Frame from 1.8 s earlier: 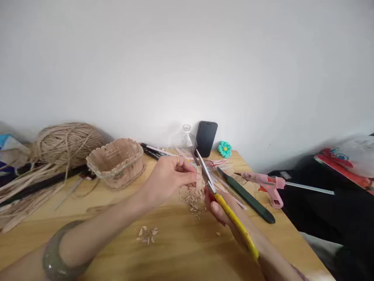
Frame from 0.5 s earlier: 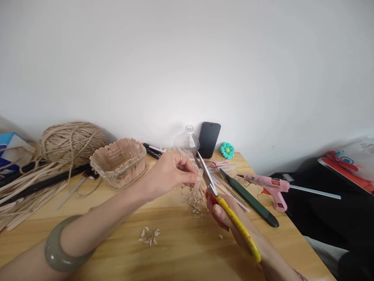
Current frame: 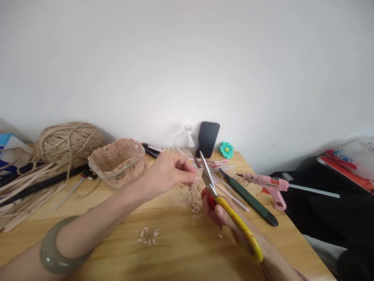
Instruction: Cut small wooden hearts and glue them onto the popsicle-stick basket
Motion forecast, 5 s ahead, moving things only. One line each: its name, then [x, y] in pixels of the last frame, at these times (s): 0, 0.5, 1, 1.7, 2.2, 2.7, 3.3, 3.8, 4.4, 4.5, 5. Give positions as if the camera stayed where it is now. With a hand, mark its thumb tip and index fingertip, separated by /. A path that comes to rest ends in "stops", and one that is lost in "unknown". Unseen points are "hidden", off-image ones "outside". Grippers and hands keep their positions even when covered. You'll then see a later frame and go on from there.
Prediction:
large scissors with yellow and red handles: [214, 194] [214, 194] [223, 189] [222, 189] [224, 189] [215, 197] [216, 197] [216, 197] [215, 196] stops
short popsicle stick piece: [197, 180] [194, 179] [196, 163] [200, 164] [197, 167] [192, 160] [190, 158] stops
left hand: [200, 179]/[196, 178] [196, 178]/[194, 181] [196, 165]/[194, 164] [202, 167]/[201, 165] [198, 168]/[203, 165] [200, 168]/[195, 166] [197, 162]/[193, 163] [195, 162]/[191, 163] [193, 163]/[189, 163] [194, 163]/[188, 163] [194, 161]/[191, 157]

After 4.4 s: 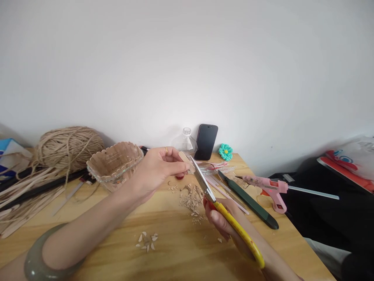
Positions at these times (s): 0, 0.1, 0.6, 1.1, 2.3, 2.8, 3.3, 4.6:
short popsicle stick piece: [186, 161] [186, 161] [186, 160] [193, 161] [196, 176] [194, 179] [194, 177] hidden
left hand: [191, 166]/[186, 166] [191, 166]/[186, 166] [191, 164]/[189, 160] [193, 161]/[189, 160] [199, 177]/[202, 173] [198, 178]/[201, 178] [198, 182]/[196, 191] [197, 184]/[196, 194]
right hand: [209, 213]/[220, 227] [207, 212]/[220, 226] [211, 207]/[222, 225] [209, 206]/[208, 208] [205, 209]/[215, 206] [204, 207]/[218, 208] [200, 215]/[216, 220] unknown

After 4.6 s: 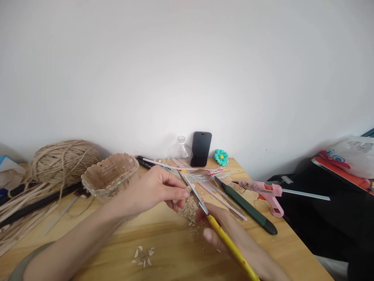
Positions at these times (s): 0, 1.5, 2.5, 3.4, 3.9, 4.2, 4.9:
large scissors with yellow and red handles: hidden [199, 218] [179, 231] [234, 212] [230, 215] [228, 214] [200, 193]
left hand: [190, 193]/[189, 204] [185, 202]/[182, 213] [170, 216]/[164, 225] [179, 185]/[179, 191] [169, 174]/[172, 175] [175, 175]/[174, 168] [173, 200]/[177, 202]

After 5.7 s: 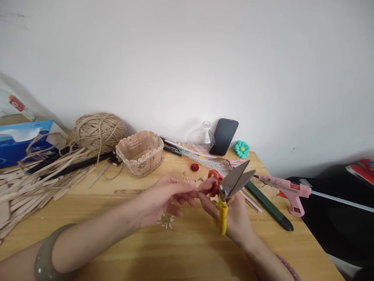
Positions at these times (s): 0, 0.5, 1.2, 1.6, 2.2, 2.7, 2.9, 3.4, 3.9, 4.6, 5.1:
large scissors with yellow and red handles: [223, 195] [226, 187] [226, 180] [217, 182] [202, 196] stops
small wooden chip: [196, 190] [196, 189] [199, 191] [194, 181] [185, 165] [188, 169] [188, 169] [186, 171] [187, 170] [186, 167] [186, 167]
left hand: [199, 185]/[197, 196] [194, 188]/[198, 187] [190, 194]/[199, 196] [195, 182]/[191, 183] [185, 166]/[183, 168] [188, 169]/[187, 171] [188, 169]/[187, 171] [187, 170]/[188, 172] [187, 170]/[187, 171] [186, 165]/[186, 168] [187, 165]/[188, 170]
right hand: [198, 193]/[204, 194] [196, 192]/[202, 191] [197, 195]/[206, 195] [199, 193]/[206, 203] [190, 211]/[191, 211] [193, 210]/[197, 215] [193, 208]/[198, 214] [188, 209]/[202, 215] [187, 207]/[204, 215] [196, 206]/[201, 213] [191, 208]/[201, 215]

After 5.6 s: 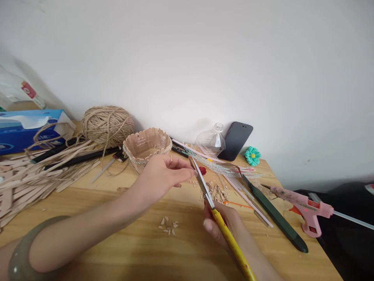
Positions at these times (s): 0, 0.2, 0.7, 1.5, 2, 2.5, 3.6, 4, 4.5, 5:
left hand: [196, 171]/[195, 173] [196, 171]/[195, 173] [198, 169]/[196, 173] [198, 171]/[198, 176] [198, 172]/[199, 176] [198, 173]/[199, 177] [196, 174]/[195, 179] [193, 176]/[195, 180] [193, 176]/[195, 181] [198, 173]/[197, 177]
right hand: [198, 219]/[212, 226] [201, 219]/[213, 226] [205, 219]/[205, 224] [205, 220]/[205, 222] [202, 219]/[211, 225] [198, 219]/[214, 226] [202, 219]/[210, 225] [197, 221]/[215, 228] [194, 219]/[216, 229] [211, 212]/[220, 231]

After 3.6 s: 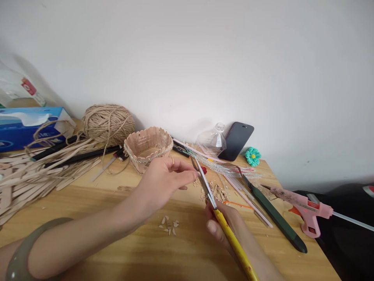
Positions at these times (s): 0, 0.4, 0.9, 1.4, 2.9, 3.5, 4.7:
large scissors with yellow and red handles: [214, 206] [214, 207] [213, 207] [218, 201] [260, 194] [256, 197] [291, 192]
small wooden chip: [198, 174] [198, 174] [196, 175] [199, 174] [178, 210] [152, 218] [177, 224]
left hand: [198, 174]/[196, 178] [195, 175]/[197, 180] [195, 175]/[196, 181] [200, 173]/[198, 176] [173, 207]/[173, 210] [149, 209]/[152, 214] unknown
right hand: [204, 219]/[211, 225] [198, 221]/[215, 228] [195, 219]/[217, 228] [213, 211]/[221, 230] [258, 202]/[237, 211] [254, 202]/[240, 219] [283, 195]/[263, 208]

